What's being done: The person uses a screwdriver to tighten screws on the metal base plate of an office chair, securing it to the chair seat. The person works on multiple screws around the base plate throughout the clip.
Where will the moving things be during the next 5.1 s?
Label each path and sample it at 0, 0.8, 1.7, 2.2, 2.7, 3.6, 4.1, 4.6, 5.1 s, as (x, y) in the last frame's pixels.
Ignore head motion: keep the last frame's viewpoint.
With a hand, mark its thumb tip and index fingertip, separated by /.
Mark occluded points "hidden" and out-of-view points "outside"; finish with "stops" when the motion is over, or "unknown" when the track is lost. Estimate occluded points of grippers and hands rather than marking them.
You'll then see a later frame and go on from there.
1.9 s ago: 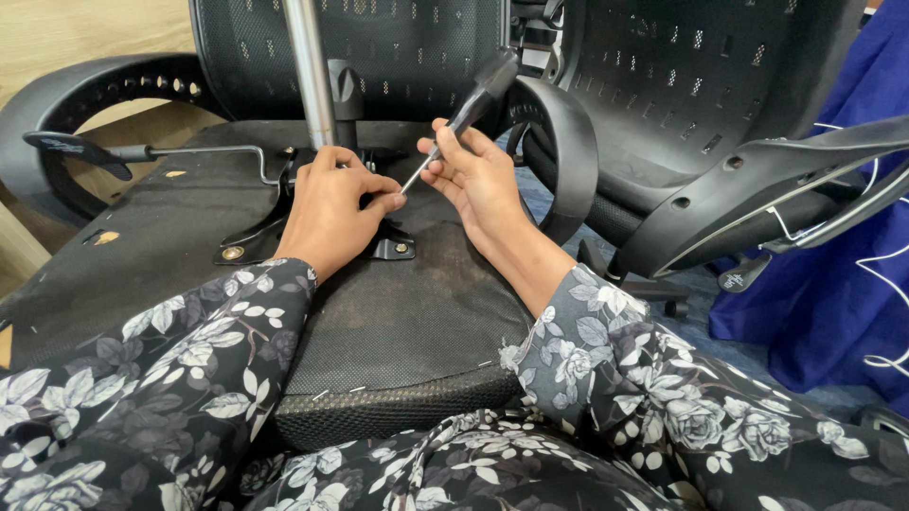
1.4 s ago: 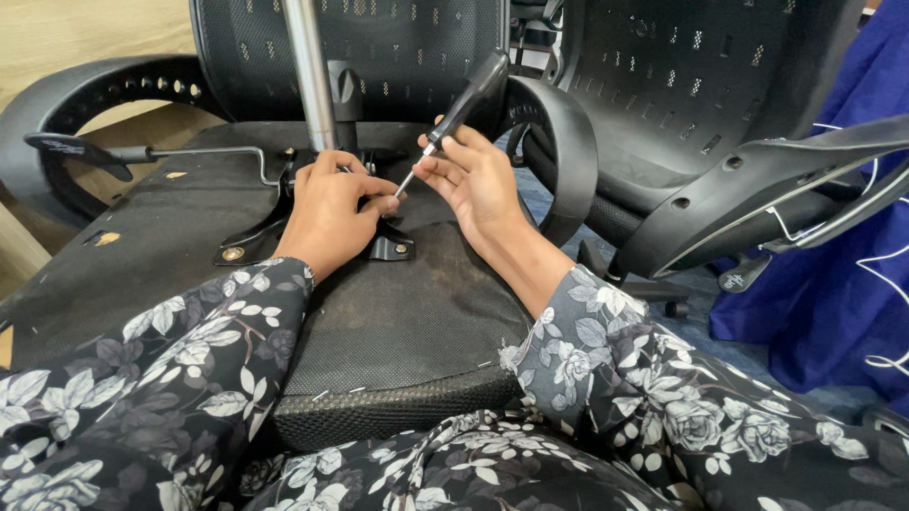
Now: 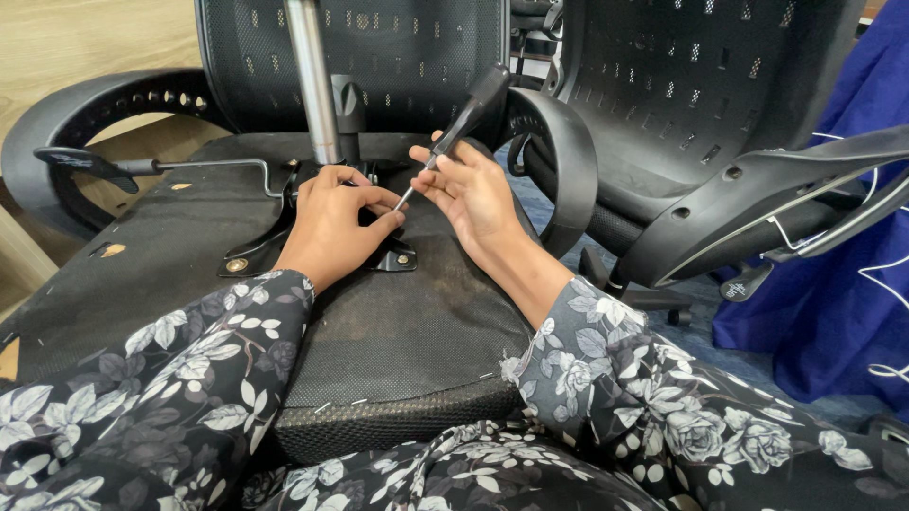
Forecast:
black-handled screwdriver: (449, 139) (449, 132) (451, 133) (452, 136) (453, 145) (446, 146) (450, 142) (469, 133) (467, 128)
black office chair with exposed metal base plate: (349, 295) (349, 295) (349, 295) (349, 295) (350, 285) (383, 287) stops
left hand: (399, 218)/(397, 207) (393, 217)/(395, 204) (394, 215)/(399, 199) (306, 147)/(283, 122) (331, 157)/(285, 182) (343, 167)/(312, 178) (326, 166)/(312, 194) (407, 202)/(425, 157) (413, 206)/(418, 159)
right hand: (443, 152)/(430, 135) (436, 149)/(424, 137) (435, 142)/(444, 146) (450, 143)/(439, 140) (451, 143)/(443, 152) (444, 134)/(441, 155) (460, 122)/(453, 140) (482, 128)/(464, 122) (468, 128)/(457, 120)

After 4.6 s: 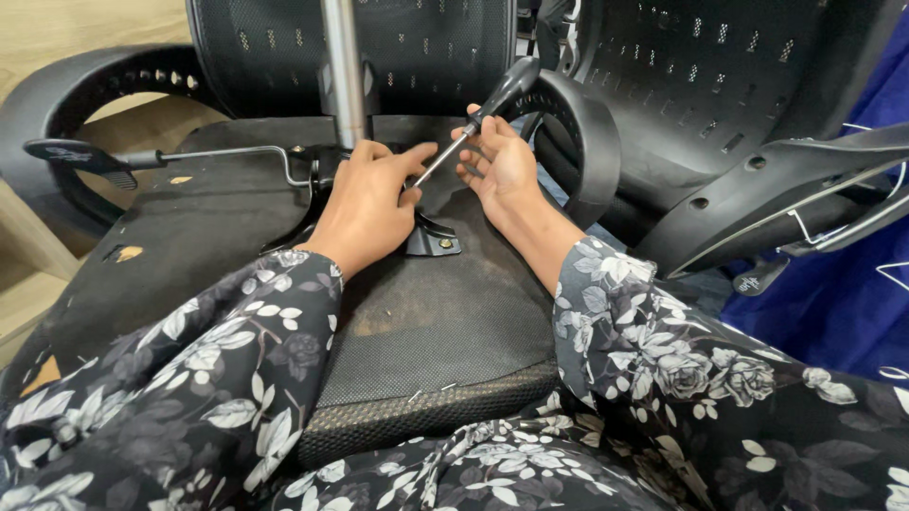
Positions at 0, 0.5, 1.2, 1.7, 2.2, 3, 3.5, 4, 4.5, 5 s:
black-handled screwdriver: (474, 122) (473, 117) (476, 110) (481, 112) (471, 103) (487, 139) (485, 128) (487, 123) (476, 113) (472, 118)
left hand: (412, 193)/(432, 147) (418, 197)/(424, 149) (418, 185)/(426, 175) (428, 185)/(418, 183) (434, 188)/(419, 182) (412, 179)/(411, 178) (432, 195)/(414, 190) (426, 190)/(418, 188) (417, 189)/(417, 184) (425, 203)/(416, 196)
right hand: (488, 117)/(470, 111) (475, 117)/(463, 109) (479, 108)/(448, 98) (464, 110)/(483, 130) (477, 115)/(450, 94) (446, 136)/(447, 139) (482, 129)/(459, 125) (468, 117)/(453, 132) (472, 128)/(456, 109) (449, 124)/(455, 135)

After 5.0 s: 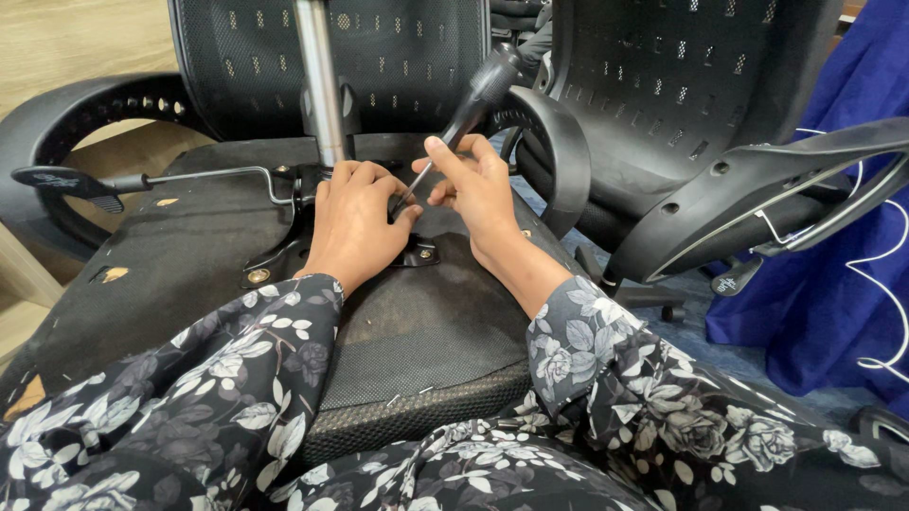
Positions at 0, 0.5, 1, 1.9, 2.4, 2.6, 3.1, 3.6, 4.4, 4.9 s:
black-handled screwdriver: (454, 133) (457, 131) (475, 145) (466, 133) (459, 135) (462, 137) (464, 146) (476, 156) (470, 149) (460, 136)
right hand: (432, 140)/(439, 151) (438, 147)/(433, 130) (443, 147)/(466, 159) (446, 144)/(453, 145) (457, 141)/(441, 130) (454, 143)/(445, 146) (459, 150)/(449, 130) (444, 143)/(457, 146) (444, 146)/(451, 159) (451, 141)/(444, 129)

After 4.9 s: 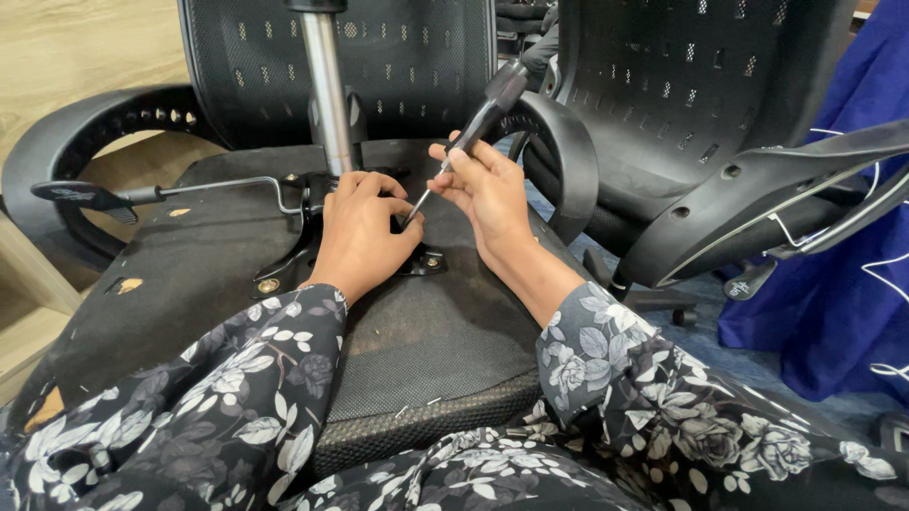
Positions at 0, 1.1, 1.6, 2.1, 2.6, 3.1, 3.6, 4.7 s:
right hand: (453, 149)/(447, 137) (446, 152)/(440, 142) (434, 155)/(455, 163) (458, 149)/(438, 131) (452, 148)/(467, 151) (455, 150)/(442, 139) (443, 150)/(436, 143) (457, 158)/(441, 132)

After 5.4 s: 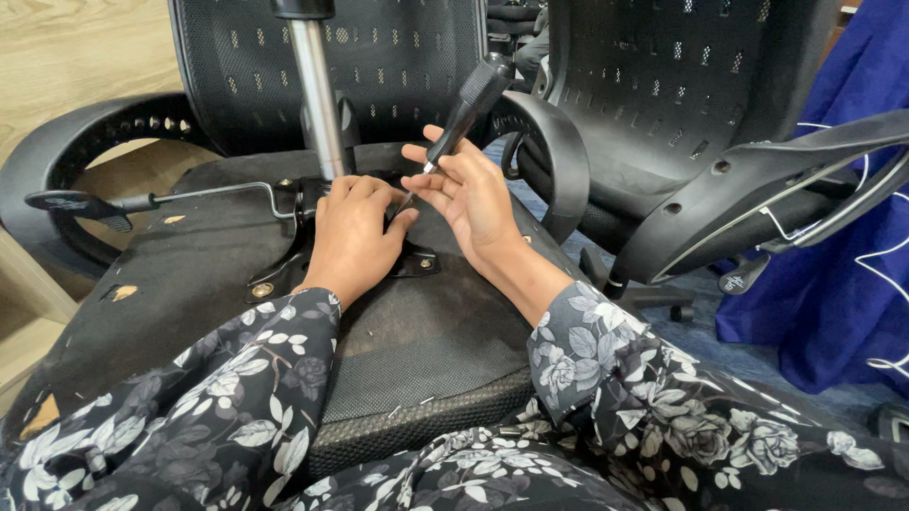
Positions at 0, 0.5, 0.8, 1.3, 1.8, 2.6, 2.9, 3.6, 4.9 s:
black-handled screwdriver: (452, 138) (462, 160) (458, 144) (453, 147) (457, 141) (455, 143) (467, 148) (452, 149) (452, 142)
right hand: (448, 154)/(428, 129) (421, 158)/(444, 158) (451, 155)/(436, 130) (423, 157)/(441, 149) (439, 148)/(443, 138) (443, 154)/(435, 133) (426, 157)/(453, 150) (420, 159)/(444, 154) (414, 161)/(435, 151)

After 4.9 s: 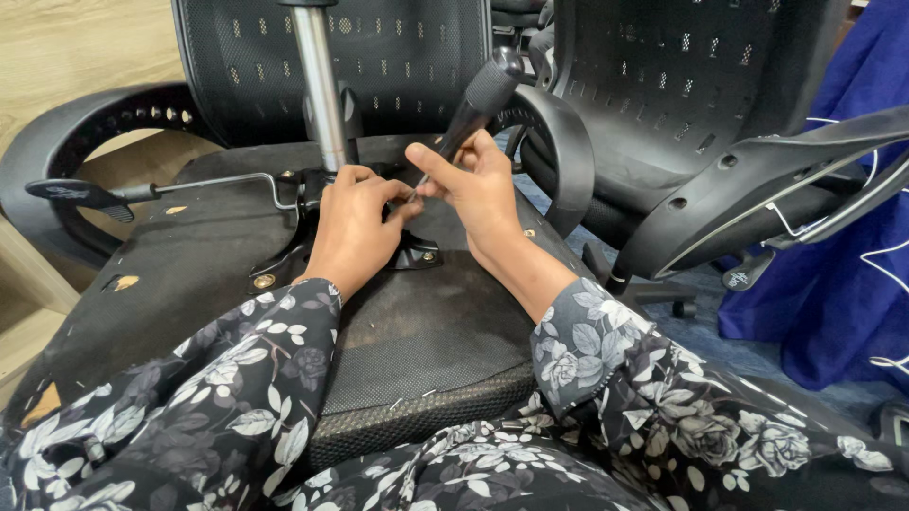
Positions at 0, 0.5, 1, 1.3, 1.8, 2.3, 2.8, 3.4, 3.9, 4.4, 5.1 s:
black-handled screwdriver: (457, 133) (454, 127) (442, 116) (466, 137) (456, 130) (448, 124) (458, 135) (458, 135) (454, 126) (453, 123) (445, 123)
right hand: (419, 152)/(440, 142) (420, 155)/(434, 144) (427, 151)/(422, 128) (426, 152)/(454, 144) (430, 146)/(421, 138) (429, 152)/(422, 128) (417, 150)/(429, 142) (415, 152)/(425, 151) (430, 144)/(422, 137) (417, 155)/(426, 134) (416, 152)/(436, 148)

